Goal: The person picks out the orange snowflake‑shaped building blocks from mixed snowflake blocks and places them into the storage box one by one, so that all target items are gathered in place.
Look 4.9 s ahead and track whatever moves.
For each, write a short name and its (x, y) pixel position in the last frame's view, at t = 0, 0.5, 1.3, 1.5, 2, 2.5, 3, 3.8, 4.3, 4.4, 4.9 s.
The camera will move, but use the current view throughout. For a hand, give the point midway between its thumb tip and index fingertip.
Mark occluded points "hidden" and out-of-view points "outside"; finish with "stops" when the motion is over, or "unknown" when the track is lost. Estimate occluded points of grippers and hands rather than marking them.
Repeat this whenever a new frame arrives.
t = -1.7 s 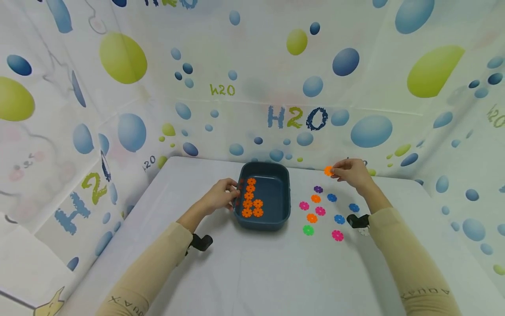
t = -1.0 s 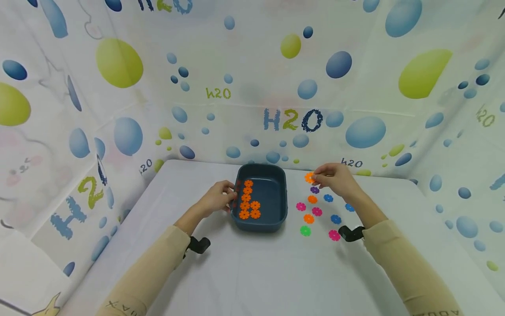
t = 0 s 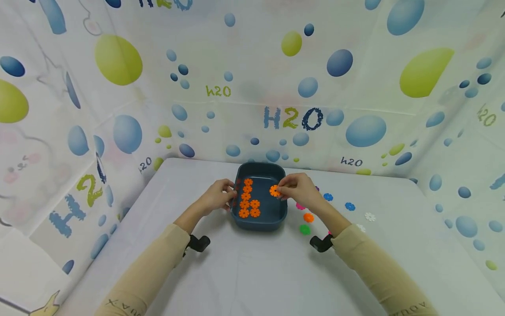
orange snowflake block: (275, 190) (259, 191) (256, 193) stops
right hand: (272, 189) (256, 188) (254, 190) (254, 190) (252, 192) (251, 194) (250, 188) (273, 190) (303, 192) (306, 193) (310, 197)

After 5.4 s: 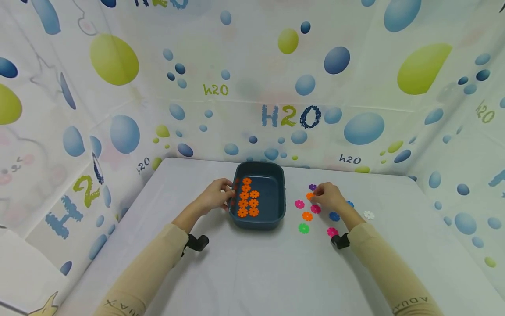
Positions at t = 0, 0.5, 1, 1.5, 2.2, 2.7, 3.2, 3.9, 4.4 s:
orange snowflake block: (310, 197) (311, 196) (311, 194) (297, 183) (259, 173) (254, 176) (255, 184) stops
right hand: (305, 197) (306, 195) (308, 191) (293, 180) (255, 171) (249, 174) (251, 180) (250, 184) (247, 180)

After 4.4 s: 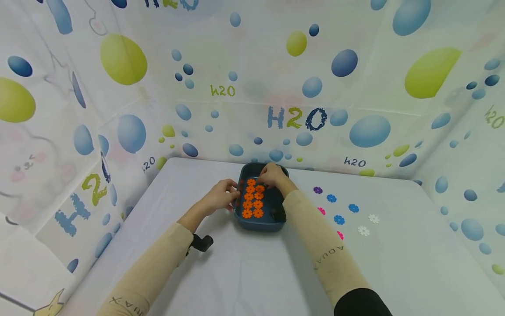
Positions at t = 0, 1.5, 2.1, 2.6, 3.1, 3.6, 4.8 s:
orange snowflake block: (312, 219) (312, 219) (311, 219) (312, 218) (312, 217) (316, 219) (280, 189)
right hand: (252, 181) (304, 209) (306, 217) (306, 218) (306, 219) (310, 216) (275, 188)

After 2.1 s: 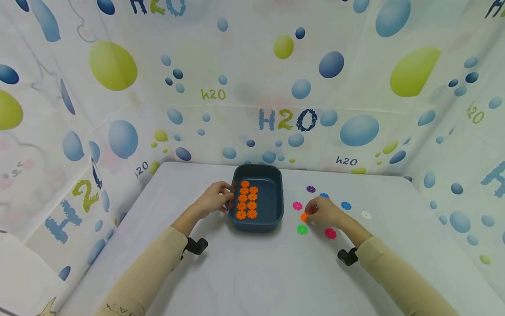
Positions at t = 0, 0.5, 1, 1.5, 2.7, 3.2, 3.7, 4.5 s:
orange snowflake block: (305, 218) (305, 217) (305, 217) (309, 217) (272, 189) (259, 172) (255, 179) (254, 182)
right hand: (299, 217) (299, 217) (299, 218) (303, 215) (268, 188) (254, 170) (252, 179) (254, 180)

